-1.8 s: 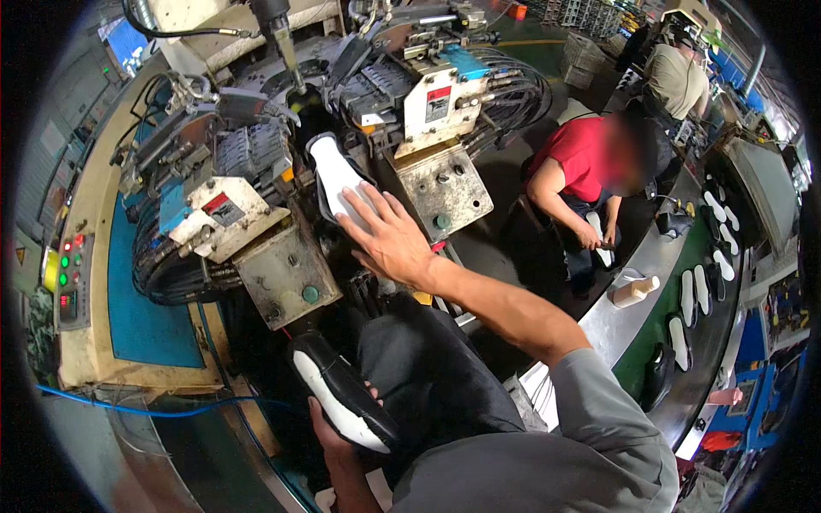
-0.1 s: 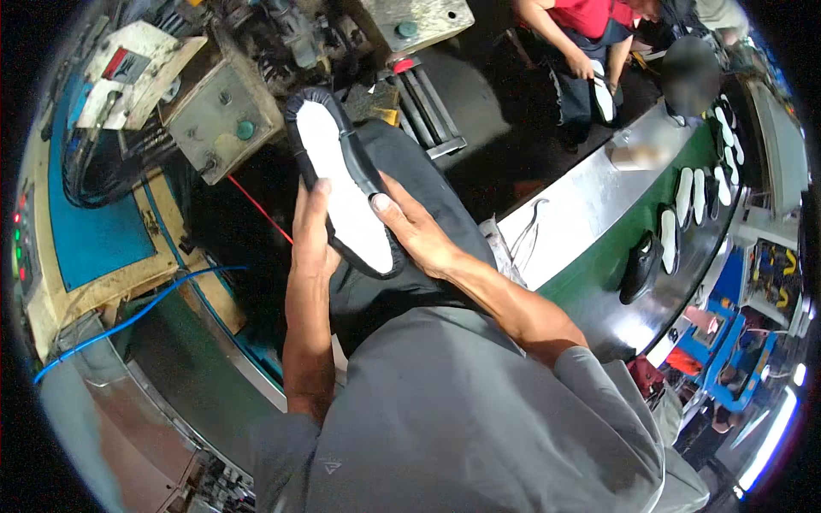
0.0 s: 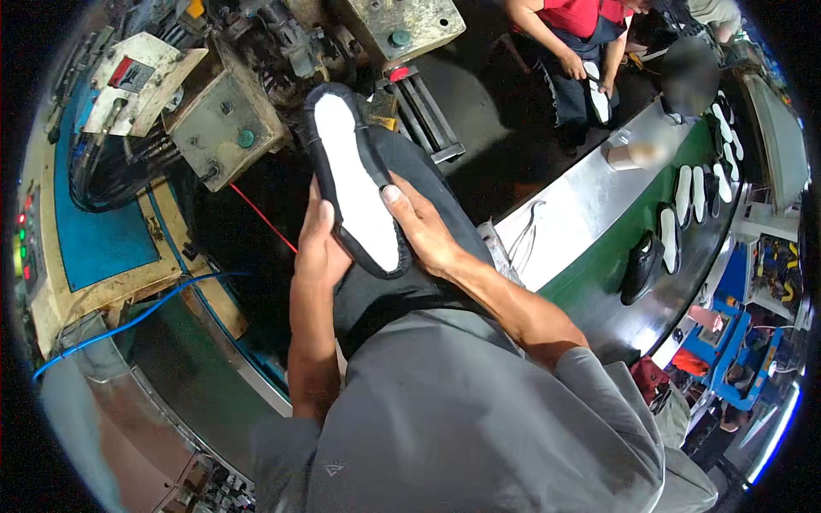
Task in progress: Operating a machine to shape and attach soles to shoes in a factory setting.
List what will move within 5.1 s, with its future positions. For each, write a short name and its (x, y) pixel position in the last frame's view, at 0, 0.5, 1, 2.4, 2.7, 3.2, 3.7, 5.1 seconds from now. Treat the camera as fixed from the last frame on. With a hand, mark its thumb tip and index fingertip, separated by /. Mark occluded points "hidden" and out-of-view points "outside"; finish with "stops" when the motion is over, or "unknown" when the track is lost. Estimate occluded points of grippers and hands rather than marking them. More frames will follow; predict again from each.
black shoe with white insole: (354, 183) (300, 270) hidden hidden hidden hidden hidden hidden
black shoe with white insole: (641, 267) (641, 267) (641, 267) (590, 277) (507, 208) (398, 253) (411, 250) (425, 228)
left hand: (328, 198)/(333, 163) (290, 284)/(293, 264) (199, 284)/(191, 273) (505, 189)/(497, 184) (450, 125)/(472, 133) (367, 196)/(357, 162) (370, 195)/(362, 168) (402, 186)/(395, 171)
right hand: (383, 193)/(373, 174) (388, 246)/(379, 233) (442, 222)/(435, 212) (550, 300)/(548, 297) (485, 278)/(523, 235) (391, 231)/(405, 174) (381, 216)/(389, 165) (413, 192)/(413, 155)

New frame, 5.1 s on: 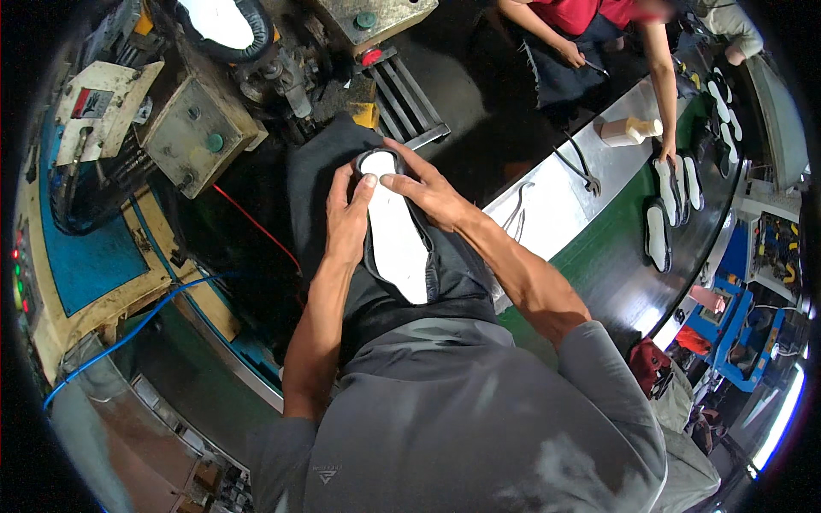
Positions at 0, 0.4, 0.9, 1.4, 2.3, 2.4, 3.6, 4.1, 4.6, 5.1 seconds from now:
black shoe with white insole: (223, 22) (223, 22) (223, 22) (198, 27) (278, 264) (280, 264) (248, 190) (230, 236) (225, 350) (151, 345)
black shoe with white insole: (395, 227) (395, 224) (411, 182) outside outside outside outside outside outside outside
left hand: (375, 180)/(368, 163) (390, 260)/(366, 217) (290, 159)/(292, 144) (201, 34)/(217, 27) (250, 261)/(296, 238) (256, 258)/(301, 237) (245, 201)/(283, 185) (257, 260)/(255, 206) (238, 345)/(243, 329) (233, 235)/(233, 222)
right hand: (385, 186)/(386, 145) (426, 256)/(430, 215) (428, 256)/(412, 210) (328, 107)/(290, 51) (235, 72)/(207, 34) (238, 69)/(210, 32) (194, 22)/outside (290, 200)/(286, 181) (306, 302)/(310, 293) (369, 242)/(364, 233)

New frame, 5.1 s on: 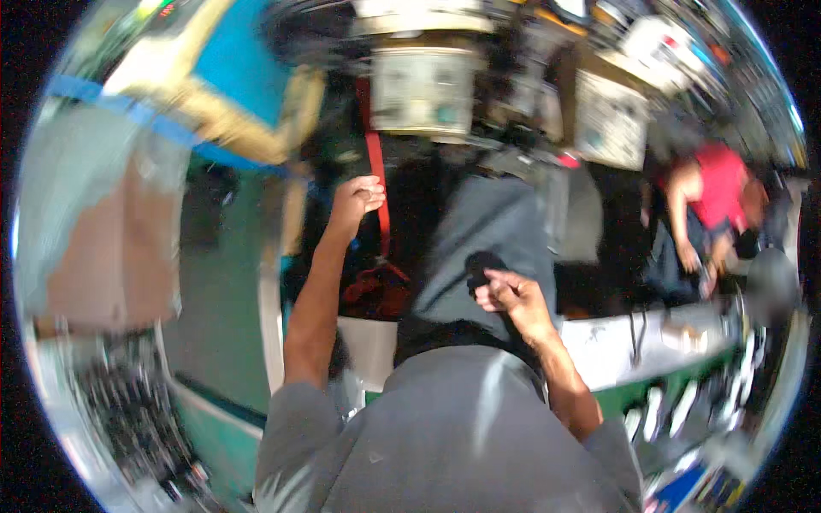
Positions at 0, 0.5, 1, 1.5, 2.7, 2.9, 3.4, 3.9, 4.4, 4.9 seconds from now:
black shoe with white insole: (631, 425) (631, 425) (636, 412) (596, 414) (540, 295) (542, 294) (534, 284) (536, 288) (538, 286) (546, 284)
left hand: (370, 189)/(374, 179) (536, 296)/(546, 295) (529, 289)/(541, 285) (540, 297)/(549, 293) (535, 238)/(536, 209) (538, 241)/(536, 211) (512, 229)/(519, 206) (528, 232)/(527, 215) (526, 238)/(519, 224) (499, 308)/(499, 265)
right hand: (493, 281)/(485, 272) (555, 427)/(561, 436) (612, 425)/(635, 414) (569, 412)/(585, 424) (528, 267)/(552, 221) (525, 265)/(551, 223) (559, 268)/(556, 223) (535, 252)/(544, 217) (534, 251)/(544, 228) (534, 318)/(539, 290)

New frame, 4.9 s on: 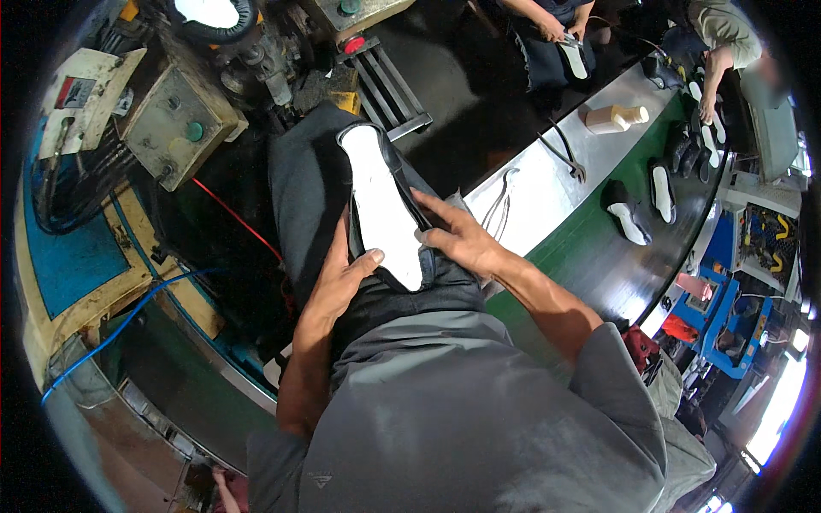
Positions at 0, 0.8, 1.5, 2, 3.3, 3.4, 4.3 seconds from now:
black shoe with white insole: (212, 14) outside (162, 221) (209, 241) (205, 154) (203, 152) (161, 361)
black shoe with white insole: (382, 208) (413, 101) outside outside hidden hidden outside
left hand: (378, 249)/(352, 203) outside (161, 236)/(220, 193) (208, 242)/(263, 212) (220, 167)/(250, 153) (223, 165)/(244, 143) (190, 338)/(173, 343)
right hand: (418, 237)/(414, 196) (429, 212)/(413, 158) (213, 50)/(190, 15) (223, 53)/(192, 17) (242, 72)/(249, 38) (281, 127)/(287, 116) (330, 245)/(326, 235)

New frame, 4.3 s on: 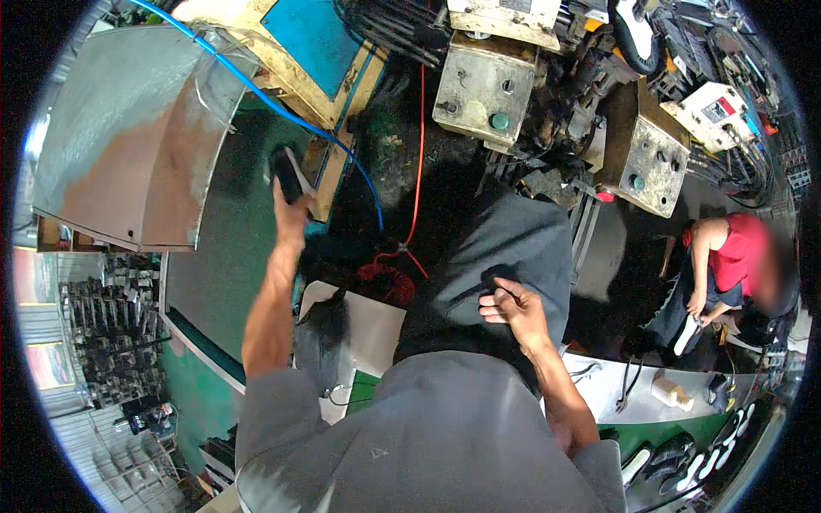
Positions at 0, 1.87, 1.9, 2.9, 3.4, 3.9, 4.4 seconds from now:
black shoe with white insole: hidden (563, 331) (562, 324) (533, 308) (534, 310) (528, 309) (534, 303)
left hand: (308, 194)/(288, 176) (628, 318)/(636, 299) (624, 308)/(632, 289) (580, 260)/(585, 246) (575, 259)/(580, 246) (564, 266)/(564, 247) (573, 267)/(569, 246)
right hand: (498, 290)/(493, 279) (572, 353)/(593, 346) (572, 346)/(594, 336) (578, 295)/(591, 272) (588, 284)/(582, 270) (581, 294)/(576, 281) (539, 325)/(569, 306)

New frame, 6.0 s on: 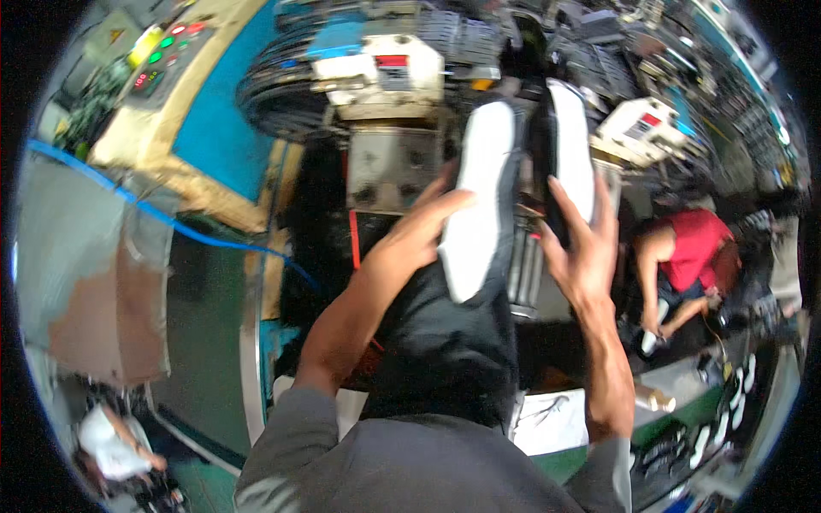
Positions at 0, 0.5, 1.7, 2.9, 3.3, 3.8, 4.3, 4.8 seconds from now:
black shoe with white insole: (480, 199) (421, 314) (442, 319) (455, 329) (469, 332) (469, 334) (466, 333) (408, 326)
black shoe with white insole: (570, 154) (543, 129) (517, 51) hidden hidden hidden hidden hidden
metal pliers: (545, 410) hidden hidden (544, 413) (499, 389) (485, 380) (480, 377) (500, 368)
left hand: (469, 196)/(470, 166) (394, 308)/(410, 291) (431, 302)/(439, 301) (433, 352)/(428, 322) (456, 378)/(450, 324) (454, 370)/(451, 327) (456, 374)/(444, 327) (401, 365)/(408, 334)
right hand: (545, 231)/(553, 186) (525, 189)/(529, 149) (495, 82)/(497, 56) (547, 407)/(538, 404) (494, 392)/(493, 398) (482, 386)/(496, 385) (475, 383)/(489, 382) (491, 365)/(488, 378)

